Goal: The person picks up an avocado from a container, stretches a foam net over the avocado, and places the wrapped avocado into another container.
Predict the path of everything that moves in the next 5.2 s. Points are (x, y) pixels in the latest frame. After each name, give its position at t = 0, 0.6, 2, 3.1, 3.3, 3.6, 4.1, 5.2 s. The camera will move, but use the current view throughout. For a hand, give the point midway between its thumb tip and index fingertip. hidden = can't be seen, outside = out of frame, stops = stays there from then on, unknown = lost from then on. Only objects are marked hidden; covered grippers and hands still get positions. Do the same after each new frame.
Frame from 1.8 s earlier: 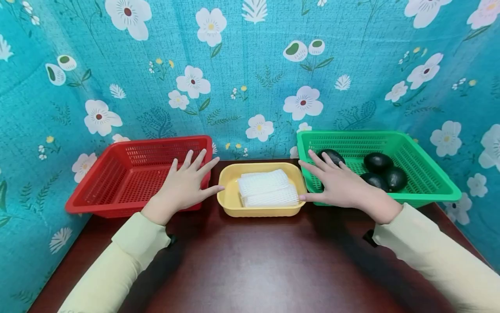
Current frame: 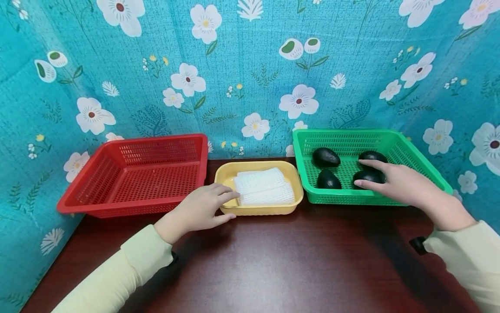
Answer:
dark green avocado: (367, 179) (367, 179) (367, 179) (361, 178) (362, 177) (364, 173) (362, 169) (330, 179)
left hand: (240, 208) (240, 211) (232, 211) stops
right hand: (363, 172) (365, 170) (366, 175) (364, 178) (365, 177) (367, 174) (362, 169) (325, 180)

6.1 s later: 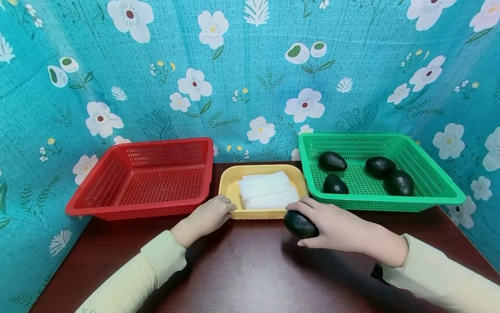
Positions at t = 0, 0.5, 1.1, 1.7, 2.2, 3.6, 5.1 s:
dark green avocado: (302, 224) (292, 236) (288, 254) (288, 252) (288, 253) (292, 251) (292, 251)
left hand: (238, 216) (237, 217) (238, 216) (238, 216) (239, 215) (245, 210) (255, 191)
right hand: (296, 227) (288, 241) (286, 256) (286, 255) (285, 254) (283, 250) (290, 215)

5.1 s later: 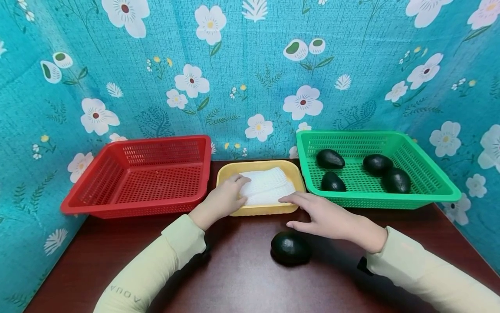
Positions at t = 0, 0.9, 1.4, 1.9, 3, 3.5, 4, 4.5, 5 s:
white foam net sleeve: (263, 181) (261, 178) (260, 180) (257, 183) (262, 194) (261, 201) (261, 208) (260, 210) (258, 211)
left hand: (253, 189) (245, 184) (242, 181) (238, 190) (244, 203) (252, 211) (264, 213) (261, 213) (256, 211)
right hand: (288, 213) (295, 199) (296, 195) (296, 194) (292, 202) (287, 207) (282, 215) stops

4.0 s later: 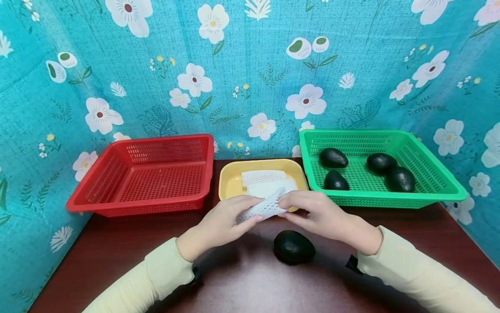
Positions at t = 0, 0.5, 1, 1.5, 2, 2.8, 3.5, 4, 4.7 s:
white foam net sleeve: (264, 207) (263, 209) (261, 210) (260, 211) (259, 213) (258, 217) (261, 216) (253, 222) (252, 222)
left hand: (267, 212) (264, 212) (259, 210) (258, 211) (265, 211) (254, 210) (263, 217) (261, 216) (258, 214)
right hand: (285, 214) (285, 215) (287, 217) (286, 218) (282, 216) (287, 222) (283, 219) (281, 230) (280, 231)

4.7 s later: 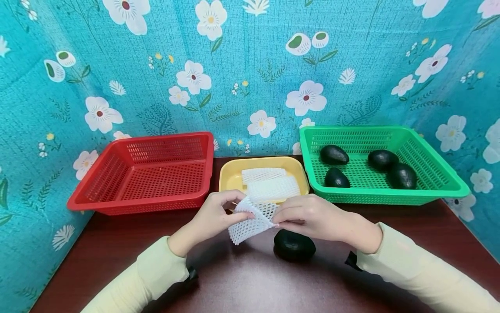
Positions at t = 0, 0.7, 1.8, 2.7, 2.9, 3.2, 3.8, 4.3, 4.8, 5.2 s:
dark green avocado: (295, 245) (295, 245) (295, 245) (292, 245) (292, 245) (293, 245) (296, 226) (294, 217) (288, 216) (284, 212)
white foam net sleeve: (252, 220) (251, 209) (240, 218) (240, 222) (240, 222) (240, 221) (241, 221) (244, 220) (247, 220) (250, 213)
left hand: (257, 212) (262, 215) (246, 224) (246, 228) (246, 228) (246, 227) (246, 227) (250, 227) (254, 226) (254, 218)
right hand: (279, 228) (277, 220) (291, 227) (290, 246) (290, 246) (291, 245) (293, 228) (290, 219) (286, 219) (283, 213)

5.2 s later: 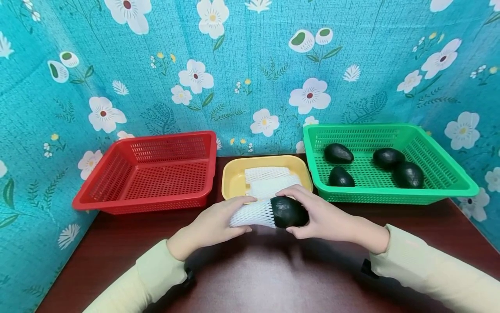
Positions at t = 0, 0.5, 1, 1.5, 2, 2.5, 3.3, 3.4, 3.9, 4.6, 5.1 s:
dark green avocado: (287, 212) (284, 210) (280, 211) (276, 212) (274, 213) (272, 217) (274, 213) (274, 213) (272, 215) (272, 211) (272, 210)
white foam net sleeve: (253, 213) (254, 211) (253, 212) (257, 214) (263, 214) (263, 218) (263, 213) (264, 213) (266, 216) (268, 211) (268, 211)
left hand: (257, 218) (258, 213) (261, 214) (265, 215) (274, 214) (265, 221) (264, 215) (266, 215) (271, 217) (271, 213) (267, 210)
right hand: (286, 213) (287, 211) (284, 211) (288, 213) (289, 214) (290, 220) (294, 216) (294, 216) (291, 219) (296, 215) (299, 214)

